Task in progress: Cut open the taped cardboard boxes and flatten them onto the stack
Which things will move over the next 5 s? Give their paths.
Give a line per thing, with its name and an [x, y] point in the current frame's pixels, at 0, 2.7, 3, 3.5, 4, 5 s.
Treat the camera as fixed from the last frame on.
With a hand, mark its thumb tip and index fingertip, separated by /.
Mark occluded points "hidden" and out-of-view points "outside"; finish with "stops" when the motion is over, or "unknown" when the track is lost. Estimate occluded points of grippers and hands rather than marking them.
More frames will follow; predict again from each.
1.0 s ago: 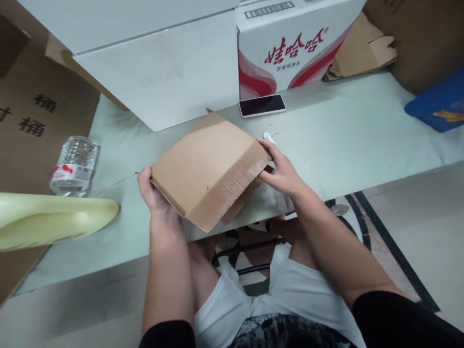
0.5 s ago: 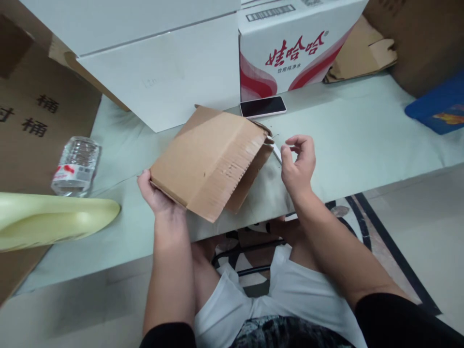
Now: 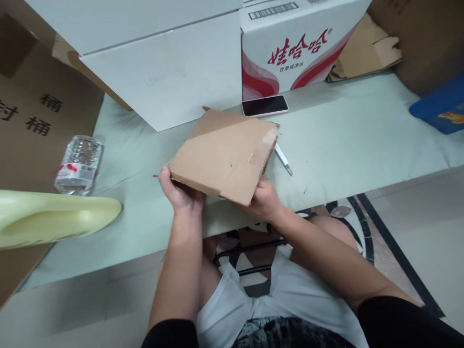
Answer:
small brown cardboard box: [221, 157] [366, 49] stops
small brown cardboard box: hidden hidden [43, 67] [71, 88] [85, 108] [129, 171]
left hand: [165, 165]/[183, 163] [218, 156]/[218, 158] [196, 157]/[201, 163] [125, 176]/[139, 174] [115, 176]/[130, 175] [101, 185]/[104, 182]
right hand: [228, 197]/[231, 195] [331, 86]/[333, 77] [215, 135]/[210, 136] [88, 107]/[78, 97] unknown

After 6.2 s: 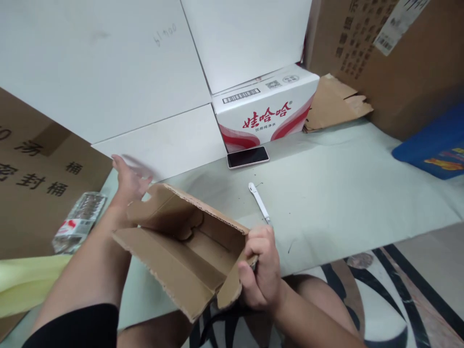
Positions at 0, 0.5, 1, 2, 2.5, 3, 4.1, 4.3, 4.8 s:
small brown cardboard box: [190, 249] [164, 237] [144, 277] [148, 249] [156, 224] [178, 216] [147, 239] [148, 241] [157, 236]
white utility knife: [260, 202] [260, 202] [260, 202] [260, 202] [260, 202] [260, 202] [270, 186] [265, 256] [220, 284]
right hand: [242, 262]/[245, 261] [230, 265]/[232, 260] [229, 260]/[227, 251] [220, 235]/[213, 226] [219, 231]/[211, 213] [205, 241]/[204, 222] [258, 205]/[262, 198] [239, 235]/[248, 231] [209, 262]/[205, 266]

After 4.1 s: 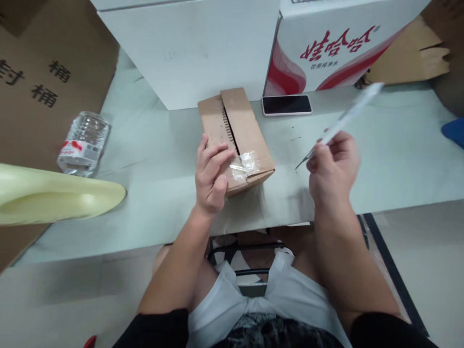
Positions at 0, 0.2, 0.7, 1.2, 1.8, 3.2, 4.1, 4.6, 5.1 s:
small brown cardboard box: [236, 138] [239, 138] [242, 139] [242, 138] [242, 137] [255, 141] [215, 134] [251, 206] [252, 209]
white utility knife: [342, 124] [379, 175] [308, 201] [312, 210] [300, 203] [337, 214] [308, 148] [323, 142] [323, 142]
left hand: [223, 176]/[237, 153] [235, 185]/[248, 162] [247, 187]/[252, 169] [247, 186]/[250, 169] [249, 188]/[250, 169] [259, 195]/[250, 158] [156, 148]/[166, 140] [216, 157]/[223, 171] [204, 146]/[219, 151]
right hand: [311, 147]/[317, 141] [322, 162]/[333, 159] [279, 186]/[276, 189] [280, 190]/[272, 195] [273, 185]/[267, 189] [294, 191]/[287, 200] [294, 159]/[303, 142] [322, 176]/[280, 162] [304, 156]/[305, 138]

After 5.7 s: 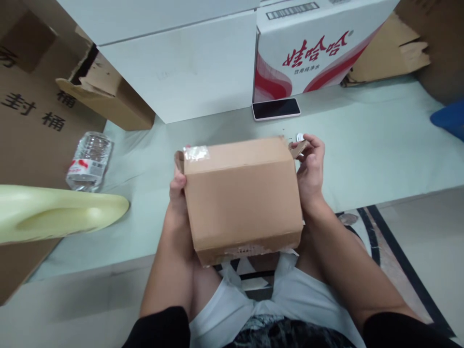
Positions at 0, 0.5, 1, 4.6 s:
small brown cardboard box: [243, 198] [215, 174] [247, 165] [386, 54]
left hand: [182, 171]/[202, 162] [150, 156]/[171, 164] [177, 154]/[194, 159] [152, 156]/[176, 157]
right hand: [308, 154]/[300, 138] [263, 180]/[261, 155] [291, 162]/[284, 162] [348, 101]/[346, 101]

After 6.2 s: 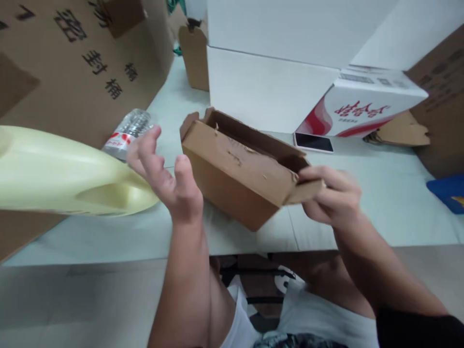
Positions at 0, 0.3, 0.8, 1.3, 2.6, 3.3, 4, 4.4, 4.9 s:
small brown cardboard box: [243, 172] [304, 187] [347, 172] [352, 181] [318, 182] [305, 145] [319, 153] [343, 162] [337, 164]
left hand: [181, 154]/[169, 135] [245, 150]/[243, 139] unknown
right hand: [302, 186]/[305, 202] [346, 215]/[345, 233] [350, 204]/[352, 191] [334, 198]/[334, 183] [328, 200]/[318, 187] [345, 197]/[309, 171] [332, 193]/[321, 178] [330, 202]/[317, 199] [348, 186]/[344, 180]

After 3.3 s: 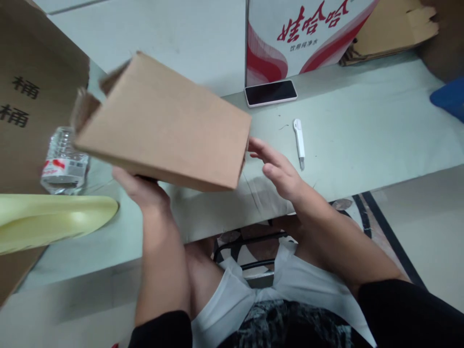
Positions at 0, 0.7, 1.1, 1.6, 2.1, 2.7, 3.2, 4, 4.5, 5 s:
small brown cardboard box: [167, 124] [225, 119] [222, 130] [222, 131] [227, 130] [236, 132] stops
white utility knife: [299, 142] [299, 142] [299, 142] [298, 132] [310, 115] [330, 187] [310, 187] [317, 185] [321, 187] [329, 179]
left hand: [117, 157]/[140, 140] [207, 158]/[218, 156] [196, 161]/[194, 136] [225, 173]/[229, 157] [229, 174]/[232, 157] [250, 185]/[252, 164] stops
right hand: [259, 168]/[234, 143] [258, 163]/[242, 149] [254, 175]/[241, 175] [298, 142]/[295, 136] [299, 134]/[296, 130] [287, 177]/[280, 170] [269, 178]/[268, 171] [281, 179]/[275, 174] [285, 178]/[279, 177] [290, 176]/[279, 174]

